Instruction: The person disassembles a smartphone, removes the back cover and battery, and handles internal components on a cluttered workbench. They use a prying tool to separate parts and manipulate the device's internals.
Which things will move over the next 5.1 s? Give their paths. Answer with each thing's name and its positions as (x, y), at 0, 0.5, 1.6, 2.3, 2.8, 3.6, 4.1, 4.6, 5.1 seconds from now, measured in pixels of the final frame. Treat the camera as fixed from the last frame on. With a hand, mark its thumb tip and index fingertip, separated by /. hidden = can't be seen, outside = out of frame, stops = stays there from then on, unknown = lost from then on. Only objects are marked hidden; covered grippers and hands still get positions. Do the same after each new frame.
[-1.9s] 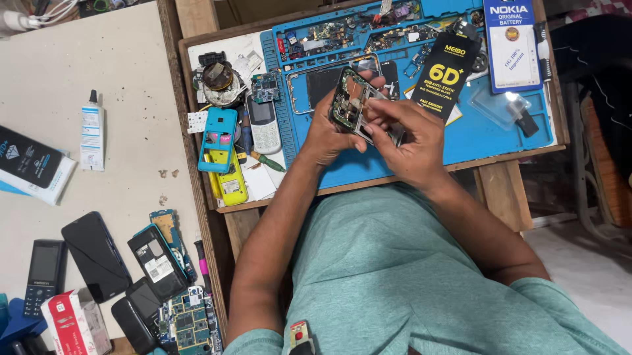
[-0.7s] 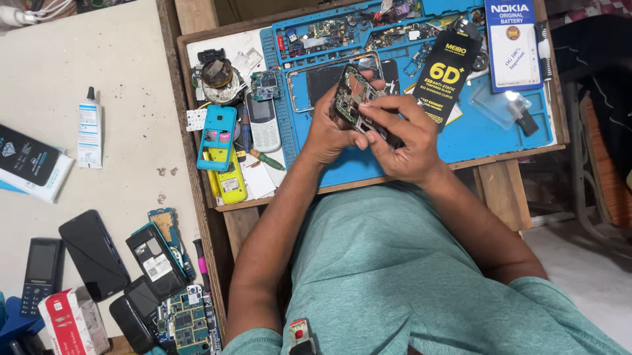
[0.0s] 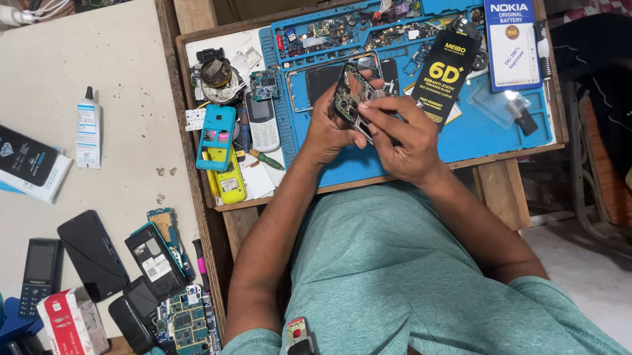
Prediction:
opened Vivo smartphone: (361, 106) (365, 109) (352, 108) (314, 96) (317, 97) (319, 103) (321, 98) (335, 103) (332, 100)
silver phone battery with green sticker: (452, 112) (452, 112) (452, 112) (452, 112) (452, 112) (440, 100) (446, 111) (424, 90) (381, 85)
black 6D screen protector pack: (443, 76) (443, 76) (443, 76) (443, 76) (440, 79) (465, 48) (484, 44) (483, 49) (483, 49)
left hand: (363, 144)/(366, 71) (374, 148)/(369, 76) (346, 144)/(351, 67) (264, 98)/(318, 53) (272, 97)/(319, 50) (272, 97)/(328, 53) (269, 92)/(325, 47) (283, 95)/(342, 55) (284, 88)/(337, 51)
right hand: (370, 121)/(362, 107) (373, 138)/(367, 114) (362, 161)/(361, 134) (444, 117)/(462, 100) (423, 130)/(466, 82) (442, 107)/(495, 45) (473, 104)/(514, 54) (420, 89)/(404, 87) (393, 88)/(396, 76)

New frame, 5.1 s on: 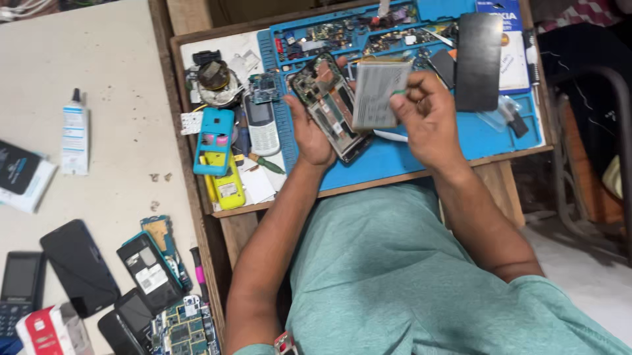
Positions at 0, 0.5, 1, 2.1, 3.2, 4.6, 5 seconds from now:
opened Vivo smartphone: (331, 108) (340, 107) (342, 107) (342, 110) (343, 113) (335, 108) (333, 106)
silver phone battery with green sticker: (380, 95) (349, 124) (348, 125) (350, 125) (349, 125) (340, 119) (338, 117)
left hand: (284, 97)/(335, 61) (293, 101)/(343, 63) (300, 99)/(354, 70) (358, 105)/(357, 71) (355, 108)/(351, 70) (284, 100)/(337, 63) (286, 101)/(336, 68)
right hand: (392, 98)/(394, 86) (368, 119)/(365, 107) (363, 124)/(363, 104) (366, 111)/(356, 88) (364, 114)/(351, 89) (349, 139)/(367, 109) (345, 149)/(351, 129)

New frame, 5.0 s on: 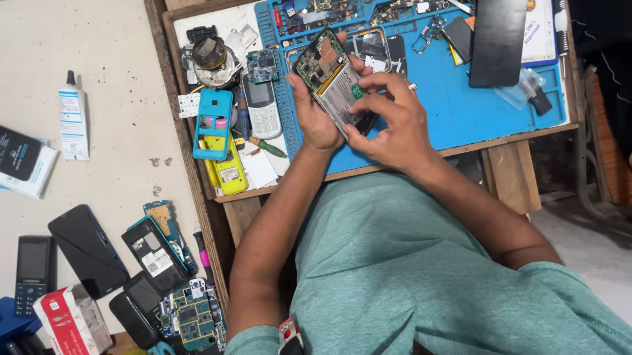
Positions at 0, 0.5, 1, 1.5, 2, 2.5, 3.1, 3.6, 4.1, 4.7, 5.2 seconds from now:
opened Vivo smartphone: (336, 85) (339, 90) (341, 92) (340, 90) (340, 92) (335, 89) (336, 85) (349, 89) (357, 88) (349, 78) (353, 75)
silver phone battery with green sticker: (342, 97) (345, 100) (346, 103) (346, 101) (347, 103) (342, 102) (343, 98) (357, 101) (364, 100) hidden hidden
left hand: (285, 80)/(340, 42) (283, 80)/(342, 48) (294, 73)/(342, 45) (295, 71)/(340, 41) (295, 68)/(339, 38) (291, 63)/(338, 36) (287, 72)/(325, 34) (300, 80)/(346, 41) (332, 93)/(342, 49) (351, 82)/(334, 52) (356, 79)/(338, 52)
right hand: (349, 131)/(355, 110) (350, 128)/(354, 91) (345, 114)/(349, 65) (343, 114)/(352, 61) (344, 112)/(350, 62) (332, 146)/(346, 62) (342, 136)/(346, 62) (352, 140)/(356, 67) (367, 130)/(356, 76) (374, 90)/(372, 85) (375, 88)/(375, 82)

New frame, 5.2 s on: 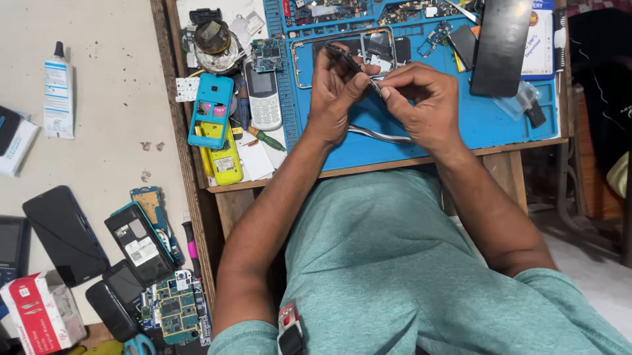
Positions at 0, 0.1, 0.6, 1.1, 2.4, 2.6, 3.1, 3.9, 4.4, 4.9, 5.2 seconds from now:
opened Vivo smartphone: (361, 75) (361, 75) (362, 75) (364, 78) (355, 75) (361, 80) (359, 84) (356, 80) (370, 83) (386, 63) (387, 63)
left hand: (364, 80)/(347, 51) (365, 79)/(347, 51) (364, 76)/(347, 52) (363, 76)/(346, 51) (353, 74)/(338, 50) (355, 76)/(339, 52) (341, 74)/(330, 50) (337, 71)/(327, 48) (342, 66)/(329, 46) (356, 61)/(351, 28) (358, 59)/(355, 28)
right hand: (382, 90)/(383, 84) (383, 90)/(382, 83) (382, 88)/(382, 83) (382, 89)/(382, 84) (374, 90)/(374, 85) (374, 92)/(375, 87) (375, 94)/(374, 87) (377, 92)/(376, 84) (380, 110)/(387, 79) (412, 75)/(406, 69) (417, 80)/(408, 72)

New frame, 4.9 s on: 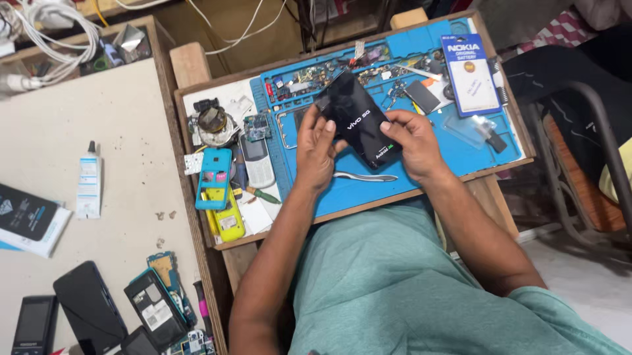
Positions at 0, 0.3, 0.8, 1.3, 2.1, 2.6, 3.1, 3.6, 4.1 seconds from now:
opened Vivo smartphone: (358, 120) (359, 120) (360, 120) (358, 122) (358, 123) (357, 124) (358, 125) (363, 109) (323, 130)
left hand: (332, 122)/(326, 98) (333, 121)/(329, 98) (333, 120)/(328, 97) (331, 120)/(329, 97) (332, 121)/(328, 98) (330, 122)/(328, 99) (331, 123)/(327, 100) (344, 128)/(327, 96) (280, 129)/(325, 96)
right hand: (382, 127)/(376, 122) (386, 130)/(378, 124) (386, 131)/(379, 126) (384, 133)/(376, 127) (383, 136)/(377, 128) (383, 138)/(377, 129) (384, 138)/(378, 128) (383, 129)/(381, 117) (352, 140)/(352, 131)

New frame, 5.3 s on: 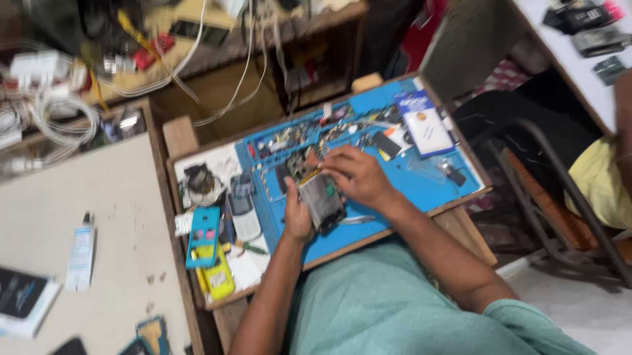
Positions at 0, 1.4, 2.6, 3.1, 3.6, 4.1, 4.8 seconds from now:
opened Vivo smartphone: (315, 189) (299, 177) (306, 181) (297, 177) (302, 181) (316, 173) (309, 183)
silver phone battery with green sticker: (321, 197) (304, 185) (308, 191) (334, 172) (385, 184) stops
left hand: (284, 180)/(324, 167) (265, 173)/(302, 148) (273, 176)/(304, 152) (266, 180)/(294, 152) (264, 174)/(307, 148) (286, 177)/(332, 162) (275, 174)/(315, 155)
right hand: (327, 176)/(323, 168) (331, 206)/(326, 196) (328, 183)/(322, 178) (343, 180)/(350, 173) (391, 174)/(398, 163) (304, 201)/(312, 190) (328, 172)/(334, 169)

